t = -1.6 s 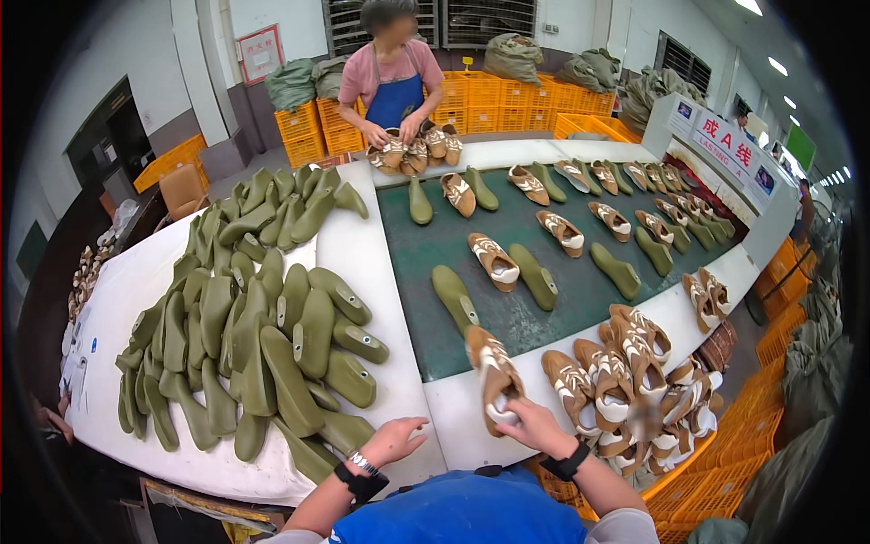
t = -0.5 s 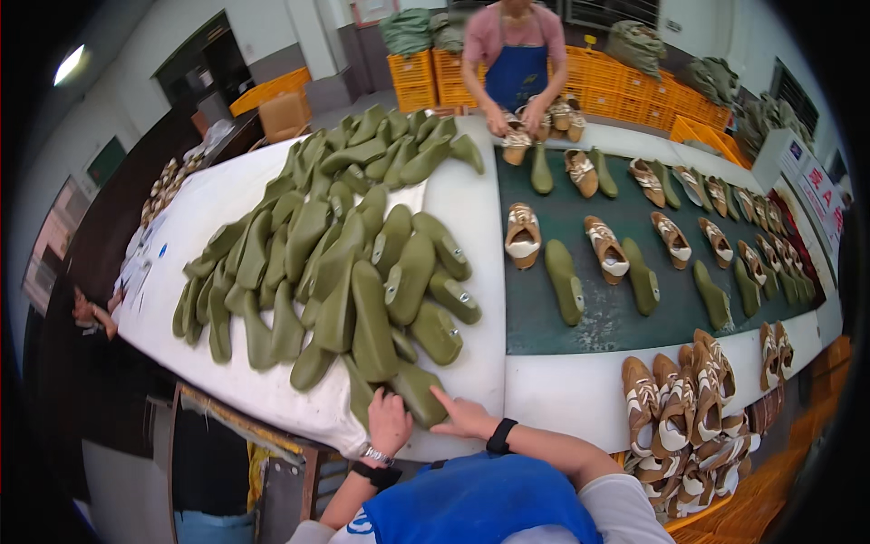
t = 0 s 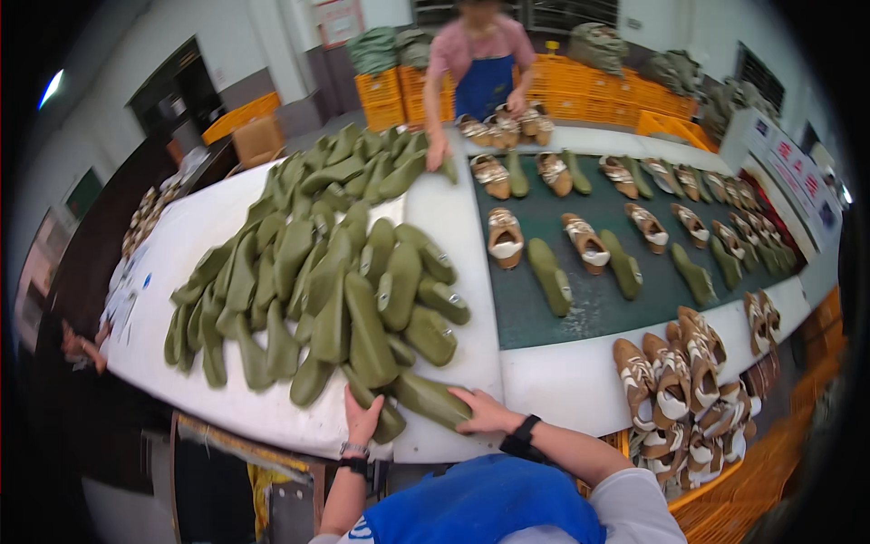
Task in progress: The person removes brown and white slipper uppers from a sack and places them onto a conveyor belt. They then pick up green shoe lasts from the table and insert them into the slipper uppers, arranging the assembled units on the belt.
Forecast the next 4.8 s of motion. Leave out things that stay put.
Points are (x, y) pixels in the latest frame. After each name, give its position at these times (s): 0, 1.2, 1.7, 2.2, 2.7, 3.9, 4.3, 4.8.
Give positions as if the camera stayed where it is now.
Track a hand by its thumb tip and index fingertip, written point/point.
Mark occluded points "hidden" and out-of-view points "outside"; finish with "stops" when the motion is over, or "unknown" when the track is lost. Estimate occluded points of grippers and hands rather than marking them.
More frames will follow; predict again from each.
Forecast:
green shoe last: (432, 400) (576, 377) (587, 352) stops
green shoe last: (377, 408) (516, 376) (529, 376) hidden hidden (568, 365) stops
brown and white shoe upper: hidden (742, 416) (729, 418) (695, 413) (694, 408) (603, 361) (609, 355) (618, 346)
brown and white shoe upper: hidden hidden hidden hidden hidden (724, 393) (654, 365) (640, 375)
brown and white shoe upper: hidden hidden hidden hidden hidden hidden (740, 440) (708, 443)
left hand: (381, 399)/(350, 383) (507, 394)/(498, 353) (524, 385)/(526, 358) (694, 361)/(690, 344) (676, 387)/(671, 379) (606, 414)/(604, 398) (622, 379)/(622, 354) (613, 406)/(627, 365)
right hand: (458, 429)/(448, 389) (568, 438)/(562, 406) (710, 429)/(718, 430) (727, 437)/(728, 427) (726, 444)/(721, 434) (739, 449)/(736, 425) (654, 412)/(667, 402) (684, 462)/(693, 453)

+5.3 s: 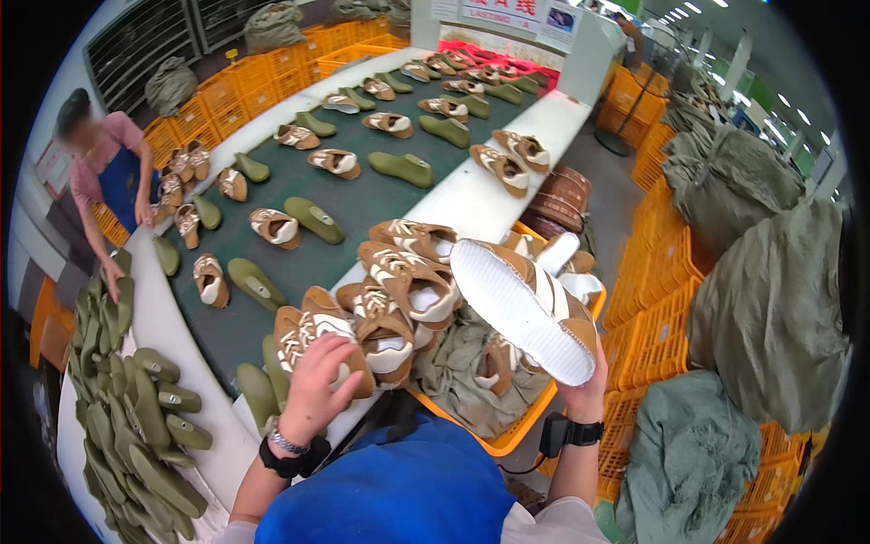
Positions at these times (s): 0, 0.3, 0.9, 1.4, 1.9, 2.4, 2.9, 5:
brown and white shoe upper: (333, 337) (335, 341) (332, 357) (330, 348) (319, 340) (324, 347) (329, 355) (335, 350)
brown and white shoe upper: (527, 310) (383, 260) (377, 328) stops
brown and white shoe upper: (498, 364) (500, 357) (505, 344) (501, 319) (398, 279) (409, 289) stops
brown and white shoe upper: hidden hidden hidden hidden hidden hidden (538, 338) (479, 362)
left hand: (358, 376)/(352, 349) (347, 387)/(337, 357) (338, 392)/(333, 362) (368, 391)/(365, 363) (350, 399)/(342, 378) (364, 391)/(359, 368) (353, 400)/(357, 375) (403, 404)/(405, 363)
right hand: (595, 330)/(575, 327) (417, 335)/(438, 325) (490, 374)/(511, 355) (518, 354)/(519, 318) (408, 288)/(403, 289) (523, 281)/(540, 269) (549, 333)/(546, 332) (530, 362)/(539, 342)

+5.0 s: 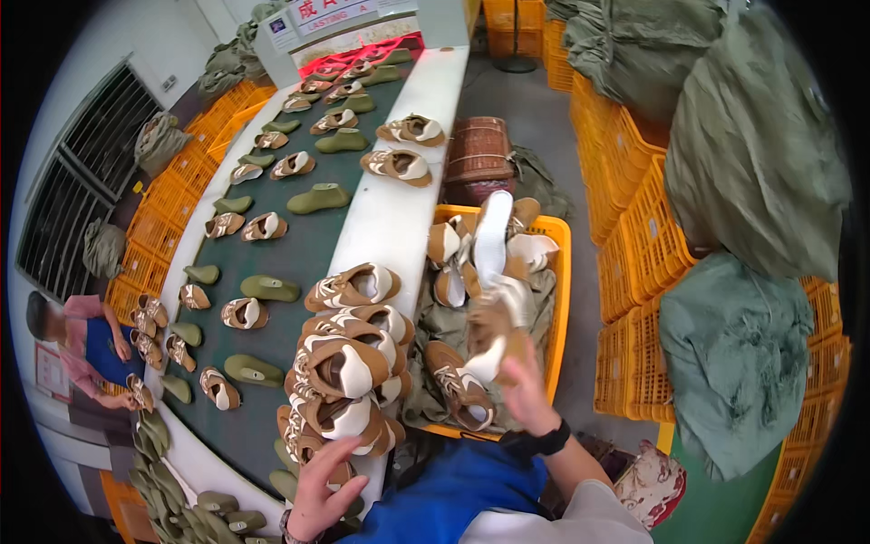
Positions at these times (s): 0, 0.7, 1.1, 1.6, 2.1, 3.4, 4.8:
brown and white shoe upper: (496, 326) (174, 465) (205, 484) (213, 395) (210, 403) (228, 494) outside
brown and white shoe upper: (491, 238) (491, 238) (485, 261) (413, 216) (132, 371) (157, 477) hidden
brown and white shoe upper: hidden hidden hidden hidden (471, 222) (475, 270) (185, 524)
left hand: (369, 484)/(355, 446) (197, 504)/(166, 497) (174, 533)/(147, 524) (179, 436)/(124, 365) (168, 453)/(161, 416) (171, 505)/(163, 491) (229, 535)/(232, 515)
right hand: (501, 366)/(508, 332) (513, 224)/(512, 219) (486, 228)/(500, 210) (417, 315)/(425, 273) (373, 242)/(366, 208) (464, 297)/(481, 272) (129, 443)/(140, 460)

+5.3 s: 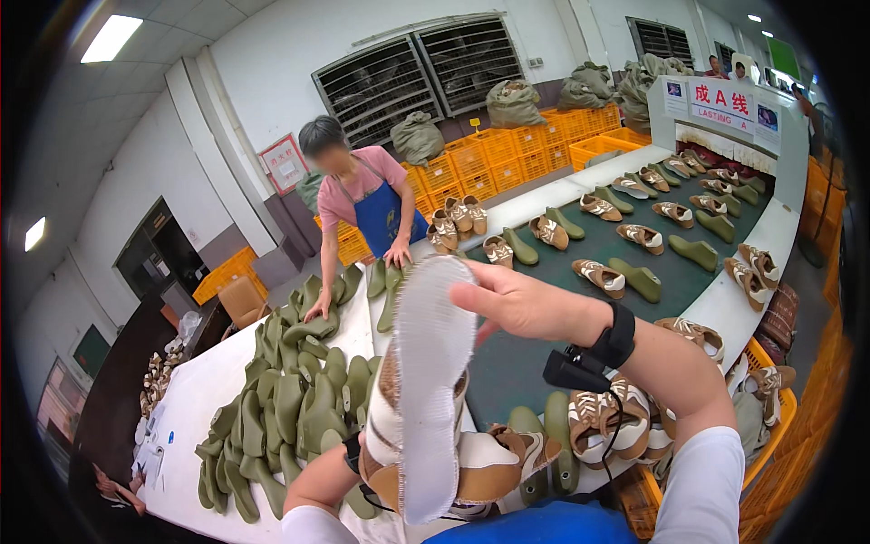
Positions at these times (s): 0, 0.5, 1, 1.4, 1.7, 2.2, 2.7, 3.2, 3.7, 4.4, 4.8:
brown and white shoe upper: (487, 465) (392, 387) (345, 310) (376, 331) (378, 327) (353, 331) (353, 331) (353, 331) (353, 331) hidden hidden
brown and white shoe upper: (424, 388) (348, 311) (288, 338) (325, 343) (335, 338) (337, 362) (337, 362) (337, 362) (337, 362) hidden hidden
green shoe last: hidden hidden (414, 445) (414, 445) (414, 445) (414, 445) (413, 444) (433, 452) (518, 334) (484, 329) (400, 348)
green shoe last: hidden hidden hidden hidden hidden hidden (364, 451) (370, 420) (432, 442) (442, 472) (442, 471)
left hand: (415, 395)/(448, 385) (376, 362)/(390, 354) (328, 317)/(321, 317) (363, 346)/(351, 345) (367, 339)/(351, 331) (416, 478)/(404, 455) (389, 464)/(371, 451) (363, 430)/(362, 422) (417, 467)/(405, 454) (429, 507)/(417, 490) (427, 507)/(415, 487)
right hand: (448, 279)/(429, 280) (535, 263)/(521, 267) (746, 389)/(743, 389) (780, 473)/(776, 481) (761, 453)/(756, 458) (470, 452)/(467, 438) (421, 442)/(426, 421) (443, 436)/(452, 445) (534, 344)/(545, 332) (495, 334)/(500, 337) (438, 358)/(431, 340)

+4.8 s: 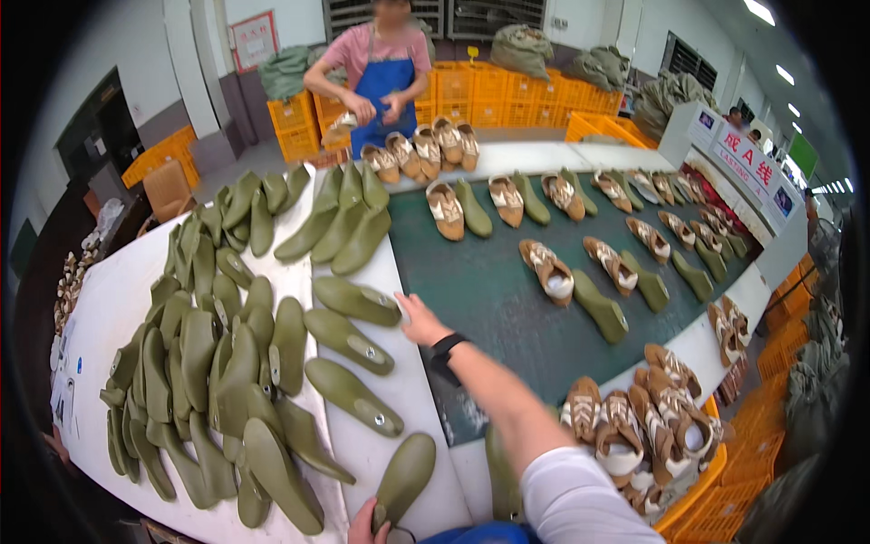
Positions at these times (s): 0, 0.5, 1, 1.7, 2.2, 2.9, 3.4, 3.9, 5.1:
green shoe last: (547, 459) (543, 457) (534, 339) (531, 299) stops
green shoe last: (503, 476) (503, 476) (503, 476) (503, 476) (503, 476) (503, 476) (503, 476) (502, 454) (477, 346)
brown and white shoe upper: (582, 411) (582, 411) (582, 411) (560, 415) (551, 457) (493, 298) (492, 290) (497, 285) (497, 285)
green shoe last: (404, 479) (405, 476) (405, 478) (401, 475) (397, 474) (405, 476) (404, 476) (439, 405) (557, 492)
left hand: (387, 522)/(372, 498) (391, 520)/(377, 491) (393, 520)/(377, 494) (387, 517)/(372, 489) (383, 511)/(366, 480) (394, 516)/(379, 494) (394, 519)/(375, 496) (430, 428)/(411, 400) (556, 491)/(569, 463)
right hand: (404, 323)/(398, 297) (537, 497)/(546, 463) (546, 335)/(545, 320) (552, 442)/(556, 419) (558, 483)/(557, 474) (503, 320)/(502, 314) (490, 344)/(487, 332) (491, 511)/(494, 488) (609, 503)/(625, 487)

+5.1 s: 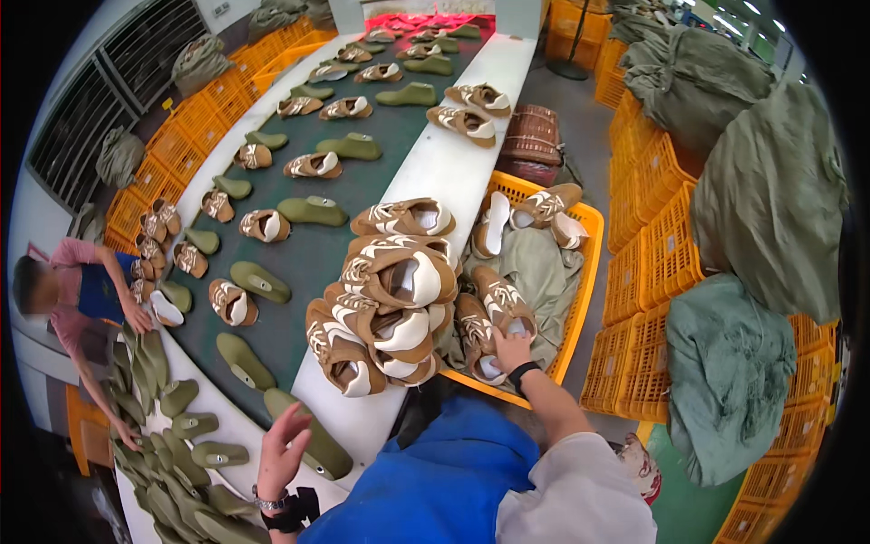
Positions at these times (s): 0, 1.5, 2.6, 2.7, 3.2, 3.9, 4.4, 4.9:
brown and white shoe upper: (477, 336) (333, 437) (308, 407) (308, 407) (308, 407) (308, 407) hidden hidden
brown and white shoe upper: (504, 305) (336, 375) (338, 380) (338, 380) (338, 380) hidden hidden hidden
green shoe last: (310, 435) (285, 456) hidden hidden hidden hidden hidden hidden
brown and white shoe upper: (492, 224) hidden (505, 224) (512, 203) (170, 305) (251, 395) (291, 428) (295, 401)
brown and white shoe upper: (568, 231) (568, 231) (568, 231) (568, 231) (568, 231) (515, 261) (491, 268) (491, 268)
left hand: (307, 435)/(297, 406) (292, 458)/(281, 452) (282, 408)/(271, 390) (297, 373)/(287, 349) (259, 379)/(252, 383) (312, 470)/(293, 467) (313, 467)/(295, 461) (302, 388)/(265, 339)
right hand: (494, 357)/(495, 332) (356, 431)/(345, 416) (512, 243)/(510, 237) (523, 243)/(519, 230) (536, 220)/(550, 198) (527, 218)/(535, 204) (513, 225)/(512, 225) (515, 287)/(524, 269)

